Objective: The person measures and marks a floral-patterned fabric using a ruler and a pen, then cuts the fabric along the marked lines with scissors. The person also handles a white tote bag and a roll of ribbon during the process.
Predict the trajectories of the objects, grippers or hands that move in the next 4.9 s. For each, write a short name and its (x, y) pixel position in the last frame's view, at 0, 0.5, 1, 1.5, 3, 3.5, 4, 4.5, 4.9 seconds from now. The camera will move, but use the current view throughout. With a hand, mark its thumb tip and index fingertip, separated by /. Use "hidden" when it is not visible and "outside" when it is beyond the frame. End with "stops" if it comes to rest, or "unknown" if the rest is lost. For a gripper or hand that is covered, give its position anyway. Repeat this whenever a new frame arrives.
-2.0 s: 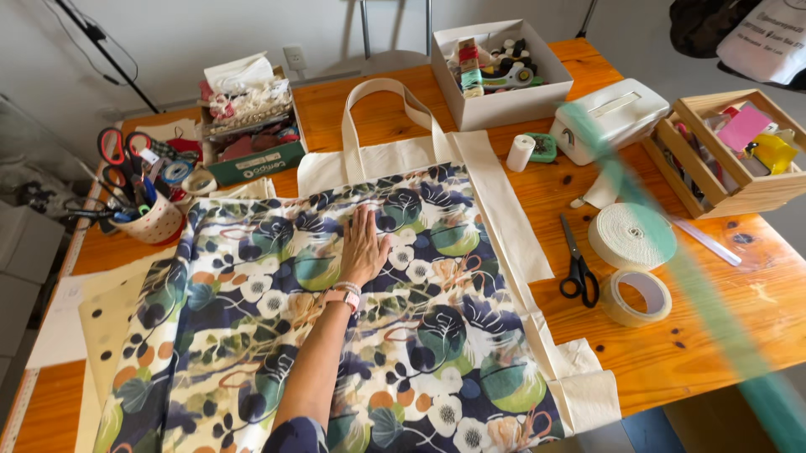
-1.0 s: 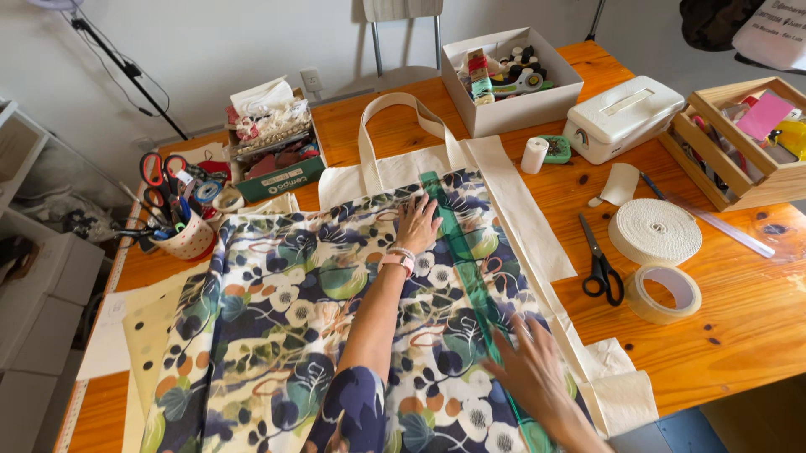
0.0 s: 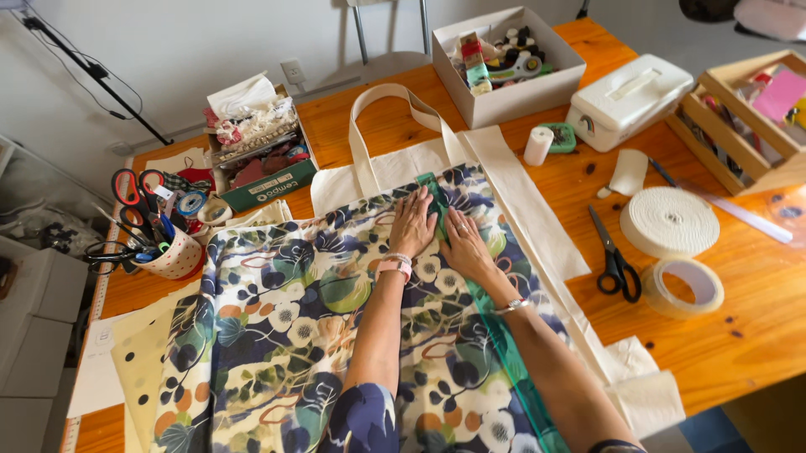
right hand: (441, 241)/(444, 213) (462, 287)/(470, 262) (463, 298)/(476, 280) (467, 303)/(485, 281) (498, 285)/(493, 283) (499, 283)/(493, 281) (493, 268)/(489, 268) (489, 261)/(486, 261) (465, 279)/(481, 264)

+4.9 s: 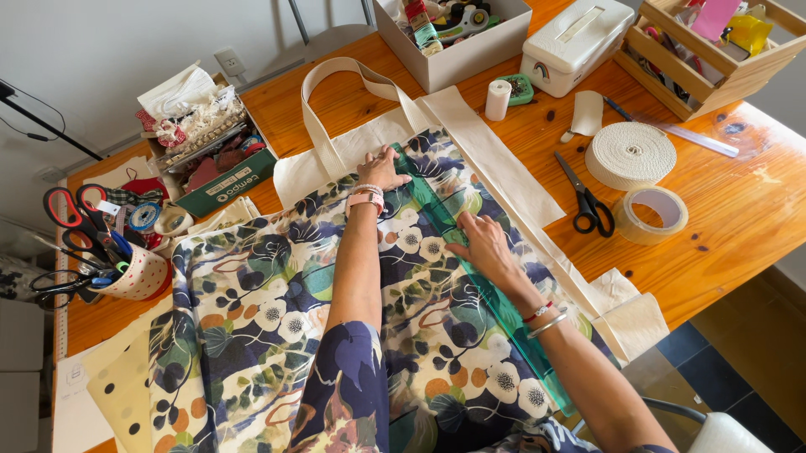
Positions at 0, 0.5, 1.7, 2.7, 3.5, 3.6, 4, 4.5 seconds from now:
green transparent ruler: (471, 258) (463, 244) (479, 172) (493, 172) stops
left hand: (409, 178)/(397, 160) (407, 176)/(395, 157) (359, 235)/(354, 234) (378, 251)/(367, 231) (373, 254)/(358, 233) stops
right hand: (447, 247)/(459, 230) (444, 243)/(455, 228) (479, 186)/(465, 174) (493, 184)/(486, 157) stops

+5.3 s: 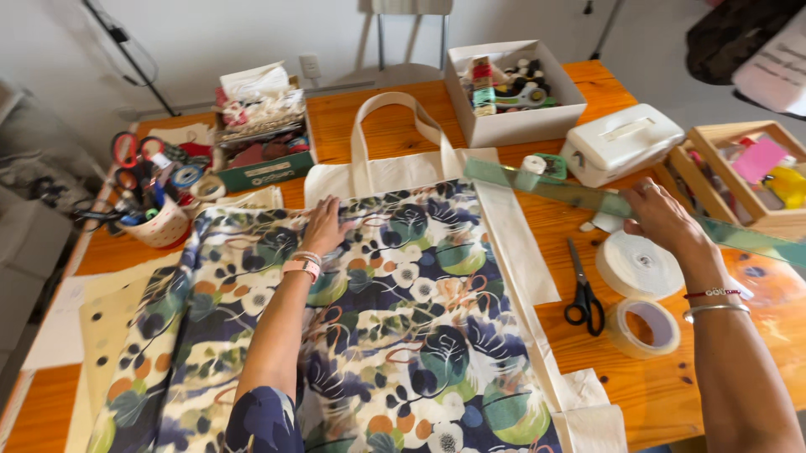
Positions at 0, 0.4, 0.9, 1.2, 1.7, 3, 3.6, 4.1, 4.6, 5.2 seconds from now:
green transparent ruler: (645, 211) (648, 245) (641, 247) stops
floral-patterned fabric: (334, 321) (334, 321) (325, 376) (324, 411) (345, 430) outside outside outside outside (333, 386)
cream canvas tote bag: (409, 172) (409, 172) (409, 172) (409, 172) (409, 172) (409, 172) (449, 312) (456, 280) (422, 290) (426, 261)
left hand: (355, 222)/(339, 196) (357, 216)/(343, 202) (365, 280)/(362, 283) (303, 260)/(307, 252) (293, 249)/(285, 243) outside outside (258, 375)/(284, 379) (317, 282)/(302, 284) (339, 215)/(334, 210)
right hand: (627, 229)/(621, 195) (643, 261)/(627, 233) (479, 266)/(450, 224) (479, 230)/(463, 225) (459, 181)/(473, 157) (466, 429)/(469, 401) outside (611, 282)/(596, 281) (492, 232)/(487, 238) (499, 175)/(505, 174)

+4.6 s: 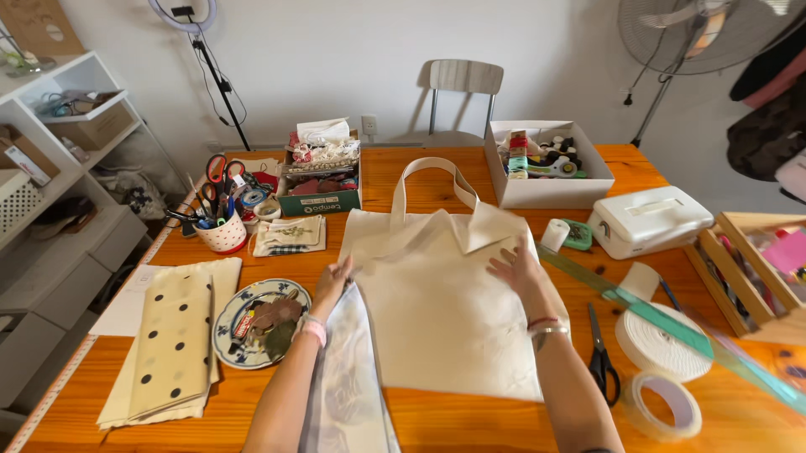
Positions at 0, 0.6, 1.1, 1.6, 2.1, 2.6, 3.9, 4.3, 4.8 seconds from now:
floral-patterned fabric: (346, 377) (321, 326) stops
cream canvas tote bag: (447, 296) (456, 263) (456, 261) (460, 249) (456, 248) (462, 231) (417, 211) (417, 221) (411, 230)
left hand: (356, 255)/(341, 262) (381, 208)/(377, 203) (356, 198)/(356, 218) (372, 243)/(357, 256) (437, 348)/(449, 302) (363, 219)/(371, 223) (476, 276)/(465, 248) (469, 275)/(456, 287) (393, 281)/(422, 248)
right hand: (518, 231)/(514, 242) (530, 189)/(536, 188) (524, 187)/(538, 183) (554, 260)/(567, 234) (494, 347)/(478, 308) (529, 221)/(528, 222) (397, 236)/(386, 237) (406, 232)/(405, 213) (421, 243)/(406, 226)

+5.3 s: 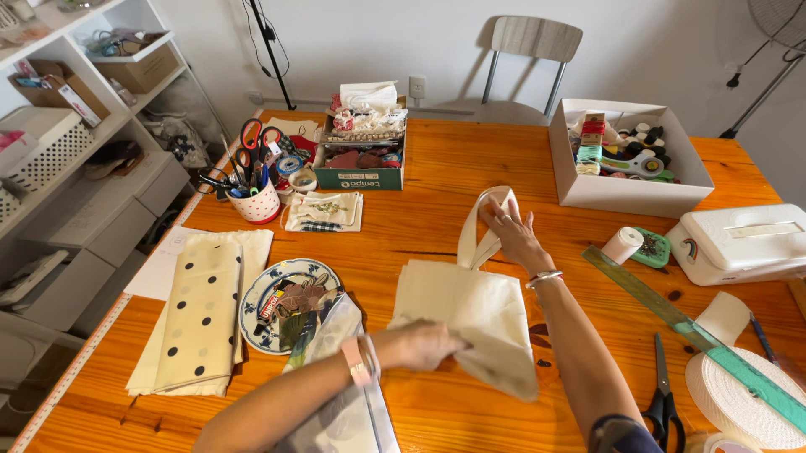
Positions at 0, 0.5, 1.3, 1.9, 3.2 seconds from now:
floral-patterned fabric: (338, 403) (338, 403) (338, 403) outside outside
cream canvas tote bag: (466, 317) (459, 234) (419, 205) (199, 317) (161, 309)
left hand: (445, 350)/(463, 352) (455, 179)/(454, 168) (410, 227)/(406, 208) (174, 315)/(116, 331) (358, 338)/(353, 337)
right hand: (506, 246)/(481, 212) (492, 241)/(498, 231) (483, 196)/(466, 191) (346, 328)/(348, 295) (380, 326)/(384, 313)

